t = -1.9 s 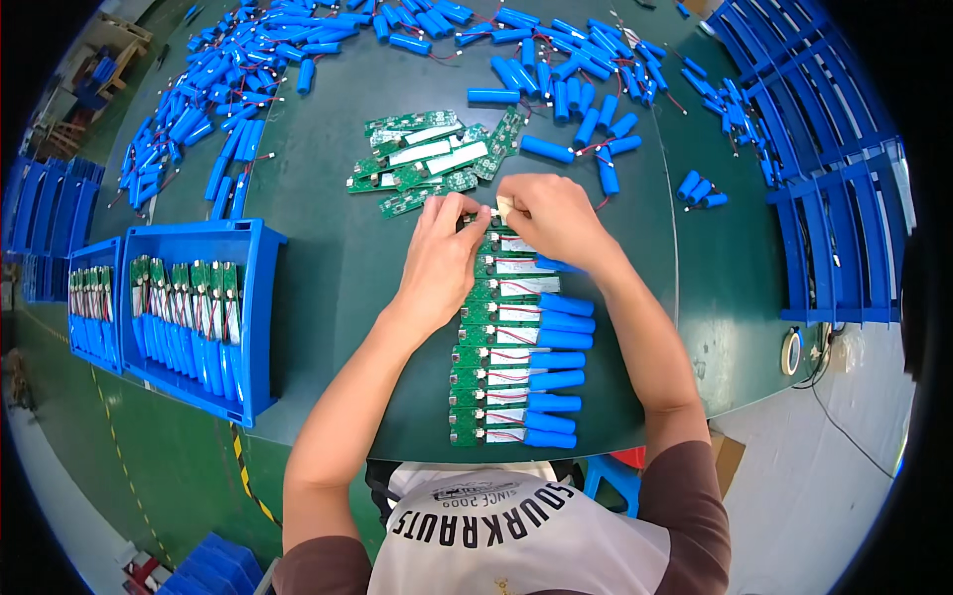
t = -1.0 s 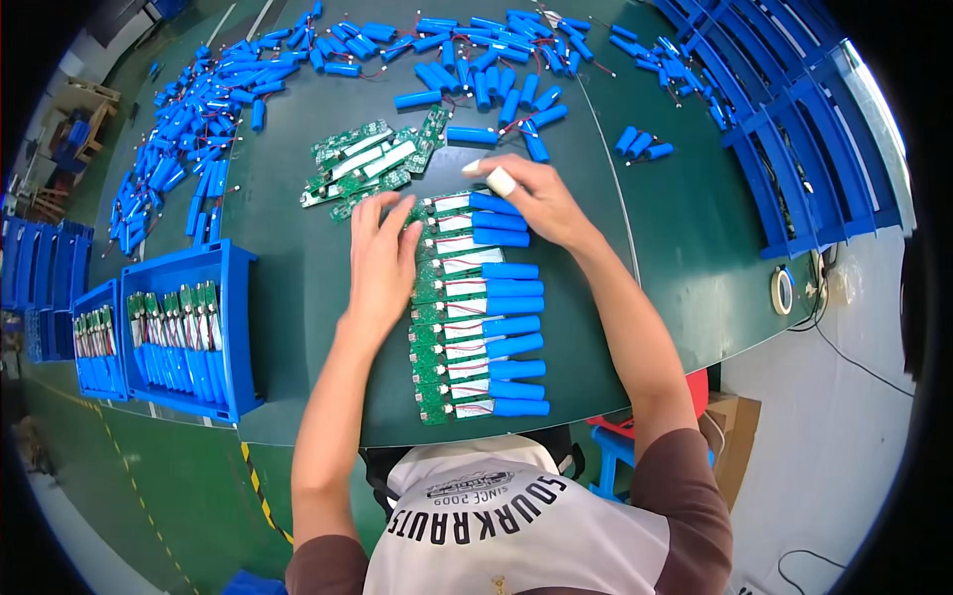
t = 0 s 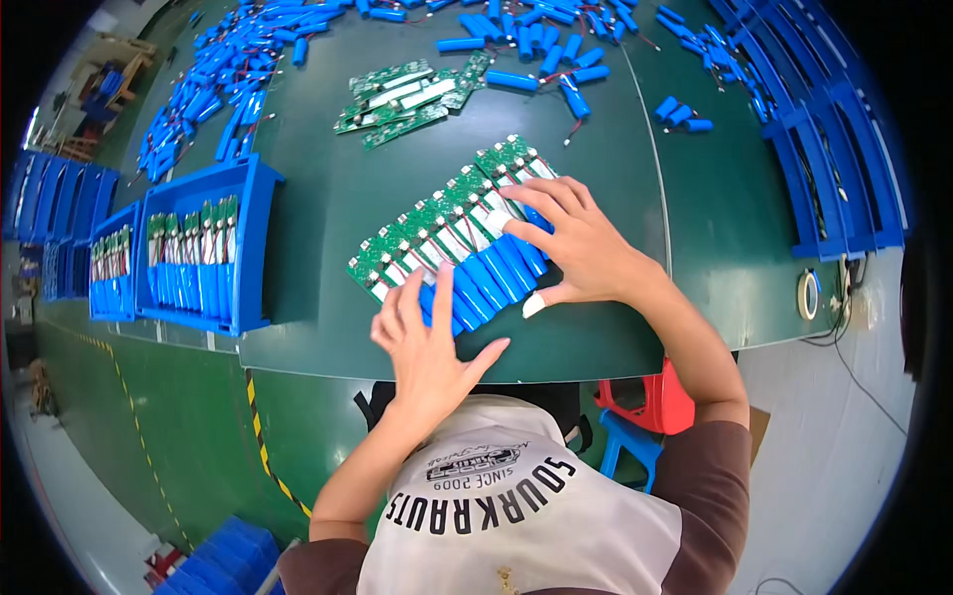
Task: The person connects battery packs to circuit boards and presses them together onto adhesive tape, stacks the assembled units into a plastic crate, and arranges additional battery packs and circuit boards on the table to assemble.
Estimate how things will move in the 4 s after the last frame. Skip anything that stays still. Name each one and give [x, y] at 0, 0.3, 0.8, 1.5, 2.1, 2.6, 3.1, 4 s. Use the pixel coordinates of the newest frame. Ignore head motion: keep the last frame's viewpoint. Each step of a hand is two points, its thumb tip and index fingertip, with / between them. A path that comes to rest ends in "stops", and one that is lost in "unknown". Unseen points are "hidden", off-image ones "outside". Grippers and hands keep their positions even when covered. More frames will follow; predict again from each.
bunch of battery and circuit board units: [420, 283] [419, 276] [421, 272] [418, 270] [424, 266] [404, 269] [171, 248] [185, 259]
bunch of battery and circuit board units: [529, 193] [535, 200] [543, 209] stops
left hand: [494, 339]/[447, 270] [496, 313]/[457, 256] [502, 311]/[466, 252] [503, 309]/[471, 248] [496, 309]/[465, 249] [471, 323]/[441, 257] [204, 302]/[178, 244] [232, 316]/[224, 302]
right hand: [529, 297]/[512, 226] [532, 302]/[499, 241] [527, 302]/[505, 235] [529, 293]/[503, 233] [525, 298]/[502, 232] [542, 347]/[539, 274] [484, 355]/[476, 327] [494, 350]/[505, 322]

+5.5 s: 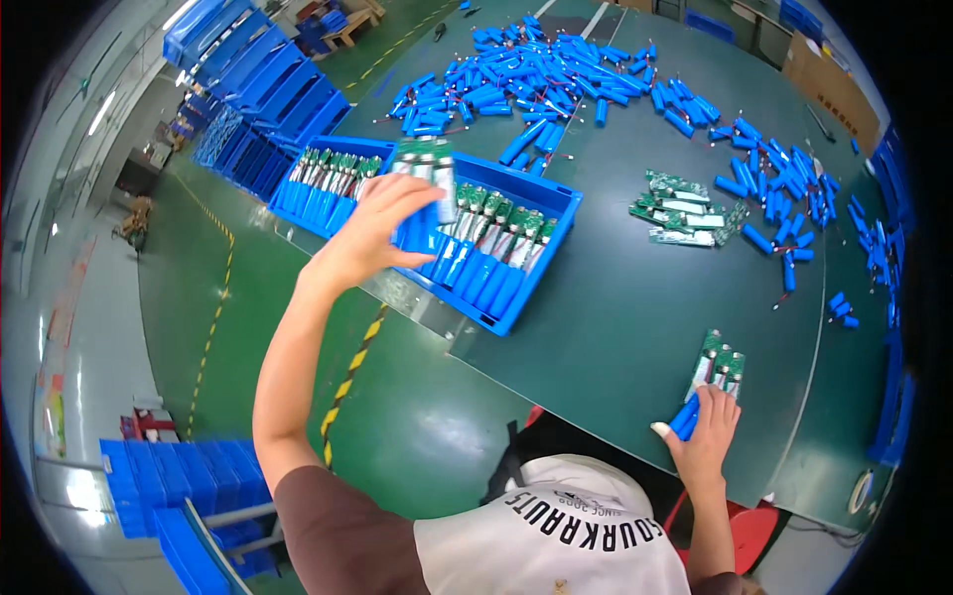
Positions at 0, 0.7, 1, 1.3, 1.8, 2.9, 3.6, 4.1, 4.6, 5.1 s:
bunch of battery and circuit board units: [421, 193] [410, 210] stops
bunch of battery and circuit board units: [709, 384] [708, 388] [710, 387] [709, 386] [683, 356] [520, 267] [516, 256] stops
pile of blue battery packs: [771, 205] [771, 205] [771, 205] [771, 205] [771, 205] [771, 205] [771, 205] [771, 205] [758, 212] [775, 284]
left hand: [425, 260]/[442, 195] [421, 221]/[421, 212] [426, 219]/[423, 212] [408, 226]/[411, 209] [395, 232]/[396, 213] [532, 297]/[529, 247] [513, 304]/[523, 247] [652, 369]/[671, 346] [784, 231]/[765, 195] [759, 286]/[761, 271]
right hand: [659, 428]/[701, 383] [662, 428]/[711, 388] [662, 426]/[712, 386] [662, 426]/[712, 385] [628, 399]/[697, 346] [549, 274]/[552, 241] [659, 257]/[677, 233] [835, 301]/[844, 292] [780, 289]/[794, 270] [808, 340]/[797, 324]

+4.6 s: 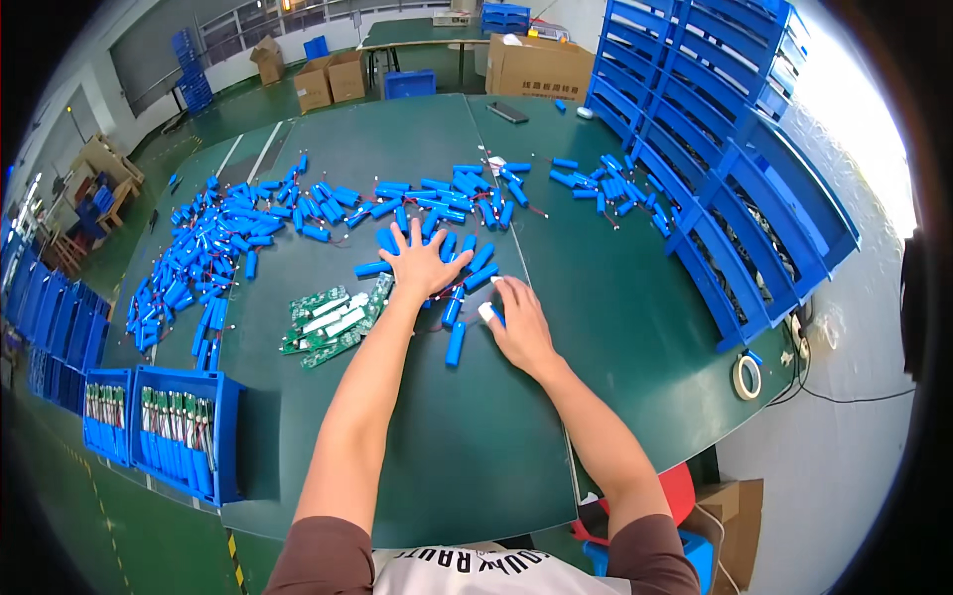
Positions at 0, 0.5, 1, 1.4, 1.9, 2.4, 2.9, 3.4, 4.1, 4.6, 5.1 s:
pile of blue battery packs: [439, 256] [461, 327] [439, 335] stops
blue battery pack: hidden [507, 360] [512, 430] [467, 452] [448, 459] [470, 481] [458, 474] [454, 482] [438, 485] [435, 497] [456, 492]
blue battery pack: [456, 345] [456, 345] [456, 345] [456, 345] [436, 423] [456, 473] [441, 475] [431, 480] [411, 485] [407, 495] [431, 493]
blue battery pack: hidden [463, 372] [463, 372] [463, 372] [463, 372] [463, 372] [463, 383] [459, 455] [434, 459] [431, 469] [454, 463]
blue battery pack: hidden [455, 361] [455, 361] [455, 361] [455, 361] [455, 361] [455, 361] [466, 387] [438, 445] [435, 455] [460, 451]
blue battery pack: hidden hidden [401, 360] [401, 360] [401, 360] [401, 360] [401, 360] [401, 360] [400, 401] [434, 443] [460, 439]
blue battery pack: hidden hidden hidden hidden hidden hidden hidden [431, 343] [431, 343] [448, 343] [459, 429]
blue battery pack: hidden [525, 366] [497, 379] [497, 379] [497, 379] [497, 379] [497, 379] [497, 379] [497, 379] [497, 379] [525, 369]
left hand: [471, 256]/[444, 233] [432, 341]/[433, 324] [454, 454]/[459, 430] [456, 461]/[459, 442] [436, 469]/[444, 450] [452, 487]/[457, 474] [447, 481]/[458, 455] [457, 491]/[461, 449] [452, 490]/[436, 439] [453, 501]/[435, 433] [469, 499]/[465, 423]
right hand: [490, 311]/[499, 283] [536, 342]/[523, 332] [531, 430]/[514, 419] [468, 407]/[467, 395] [450, 420]/[447, 402] [493, 473]/[488, 450] [482, 392]/[472, 380] [488, 389]/[468, 374] [419, 399]/[409, 390] [448, 365]/[459, 346] [548, 369]/[554, 348]

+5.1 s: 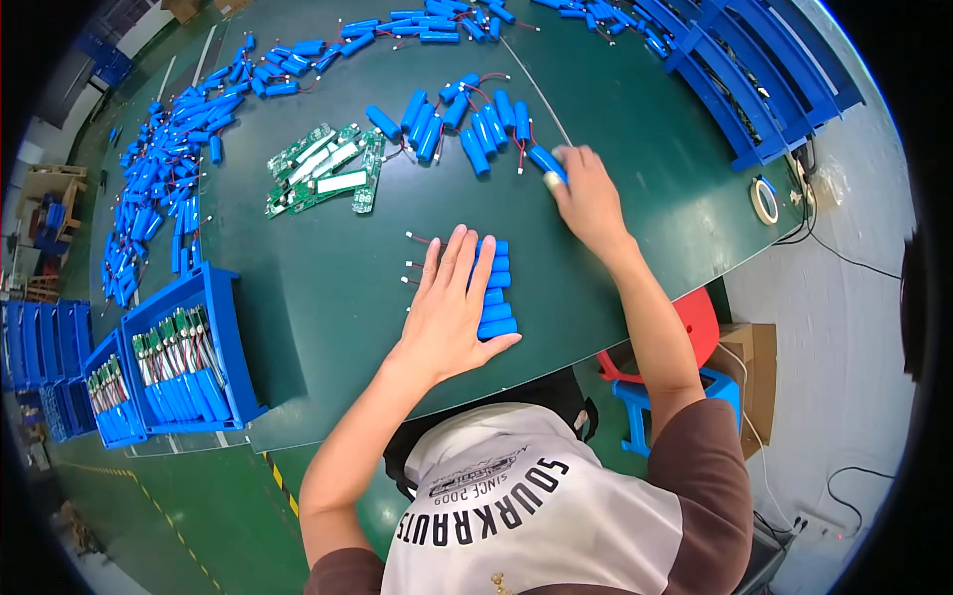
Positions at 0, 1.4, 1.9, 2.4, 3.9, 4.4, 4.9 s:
blue battery pack: [548, 164] [462, 236] [465, 232] [471, 237] hidden [475, 235] [469, 231]
blue battery pack: [475, 152] [475, 152] [475, 152] [496, 187] hidden [467, 222] [463, 221]
blue battery pack: hidden hidden hidden [421, 192] hidden [463, 212] [458, 207]
blue battery pack: hidden hidden hidden [477, 134] [483, 129] [452, 201] [454, 192]
left hand: [510, 335]/[488, 244] [506, 333]/[439, 251] [502, 329]/[457, 228] [505, 336]/[468, 233] unknown
right hand: [562, 175]/[565, 152] [525, 270]/[503, 217] [471, 179]/[482, 146] [521, 172]/[514, 172] [477, 142]/[482, 123] [482, 202]/[463, 187] [528, 249]/[509, 197]

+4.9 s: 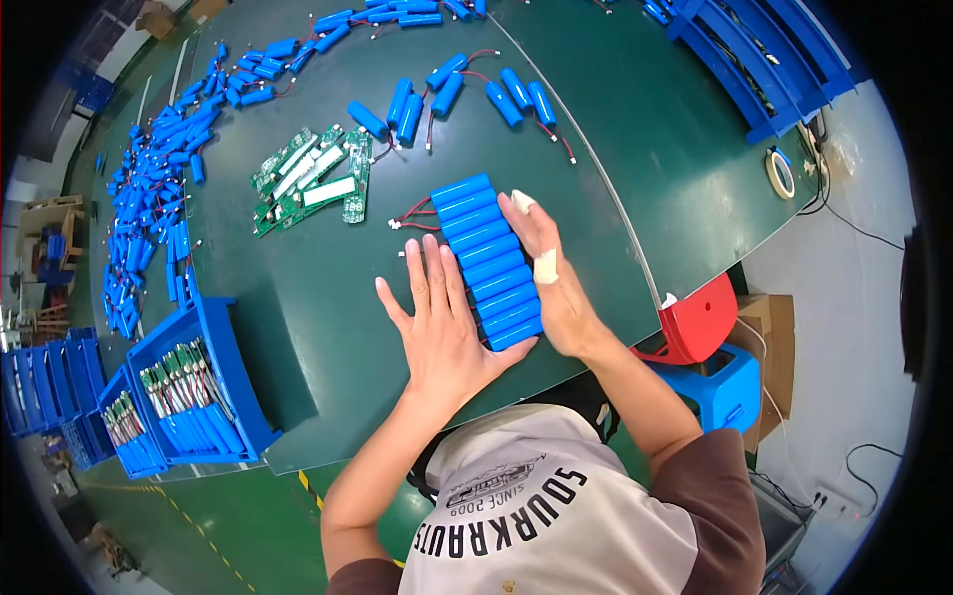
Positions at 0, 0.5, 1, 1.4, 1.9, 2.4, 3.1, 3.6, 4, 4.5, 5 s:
blue battery pack: [515, 335] [523, 337] [529, 350] [563, 294] [560, 307] [560, 311] [547, 320] [541, 321] [536, 322] [524, 359] [524, 359]
blue battery pack: [511, 318] [518, 322] [524, 335] [555, 280] [550, 284] [550, 284] [550, 284] [550, 284] [550, 284] [550, 284] [535, 275]
blue battery pack: [506, 300] [514, 305] [520, 316] [552, 262] [537, 266] stops
blue battery pack: [502, 284] [509, 289] [515, 299] [545, 247] [533, 251] stops
blue battery pack: [494, 268] [506, 270] [510, 280] [544, 228] [516, 236] stops
blue battery pack: [488, 251] [498, 253] [503, 262] [536, 213] [509, 220] stops
blue battery pack: [479, 237] [489, 238] [495, 248] [526, 199] [501, 204] stops
blue battery pack: [472, 222] [478, 225] [482, 235] [515, 188] [493, 190] stops
blue battery pack: [466, 205] [466, 214] [467, 225] [498, 180] [493, 173] stops
blue battery pack: [460, 189] [462, 198] [466, 210] [490, 166] [486, 158] stops
pile of green circuit boards: [311, 177] [311, 177] [311, 177] [311, 177] [323, 223] [353, 273] stops
green circuit board with white tape: [357, 177] [357, 177] [357, 177] [357, 177] [367, 230] [427, 296] [457, 361] [451, 365] [453, 364] [461, 366] [461, 366]
green circuit board with white tape: hidden hidden hidden hidden hidden [367, 304] [367, 304] [367, 304] [367, 304] [367, 304] [431, 336]
left hand: [527, 338]/[439, 247] [525, 353]/[440, 263] [516, 373]/[441, 280] [543, 310]/[456, 211] [393, 232]/[343, 177] [478, 347]/[468, 331] [449, 359]/[449, 347] [440, 386]/[436, 367] [442, 384]/[441, 369] [425, 370]/[420, 358] [448, 347]/[448, 330]
right hand: [547, 252]/[522, 190] [466, 145]/[427, 172] [446, 167]/[424, 206] [483, 133]/[455, 150] [536, 243]/[517, 218] [508, 335]/[495, 327] [521, 311]/[512, 300] [472, 357]/[460, 348] [473, 355]/[461, 350] [494, 325]/[484, 311] [514, 283]/[510, 274]

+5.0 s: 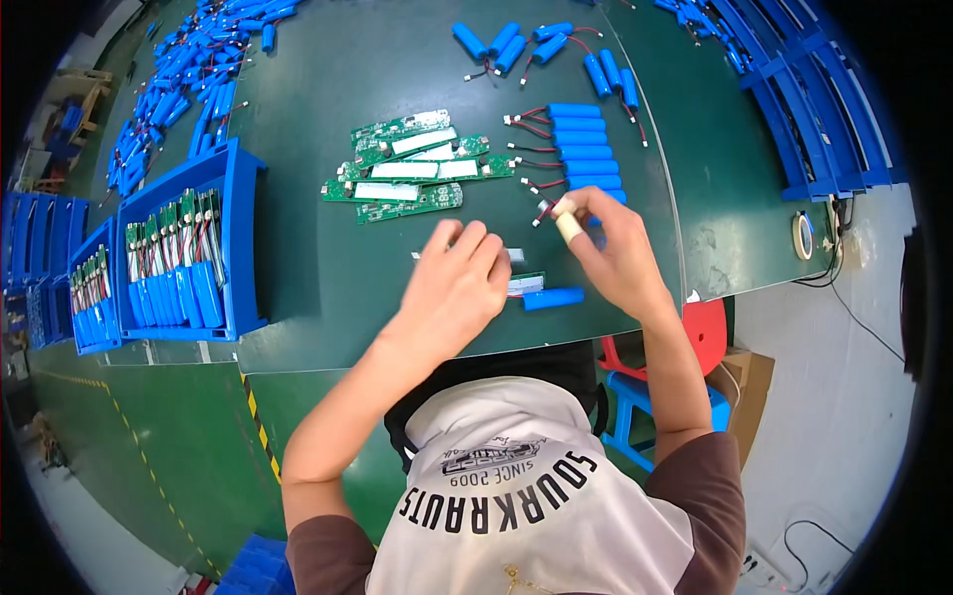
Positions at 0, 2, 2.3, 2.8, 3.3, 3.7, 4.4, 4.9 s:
blue battery pack: [596, 223] [544, 286] stops
blue battery pack: [600, 198] [590, 202] [596, 192] [588, 181] hidden hidden hidden [535, 267]
green circuit board with white tape: [471, 256] [480, 282] stops
green circuit board with white tape: hidden [408, 164] [398, 157] [484, 193] [490, 235] [464, 240] [472, 257] [481, 256]
left hand: [485, 271]/[492, 253] [439, 270]/[444, 241] [422, 184]/[418, 176] [497, 218]/[492, 207] [517, 238]/[520, 225] [417, 257]/[417, 239] [457, 278]/[455, 255] [417, 250]/[419, 231]
right hand: [568, 228]/[568, 218] [569, 202]/[569, 190] [576, 187]/[577, 180] [555, 178]/[549, 170] [533, 223]/[535, 219] [498, 232]/[496, 223] [486, 255]/[479, 245] [550, 225]/[532, 197]

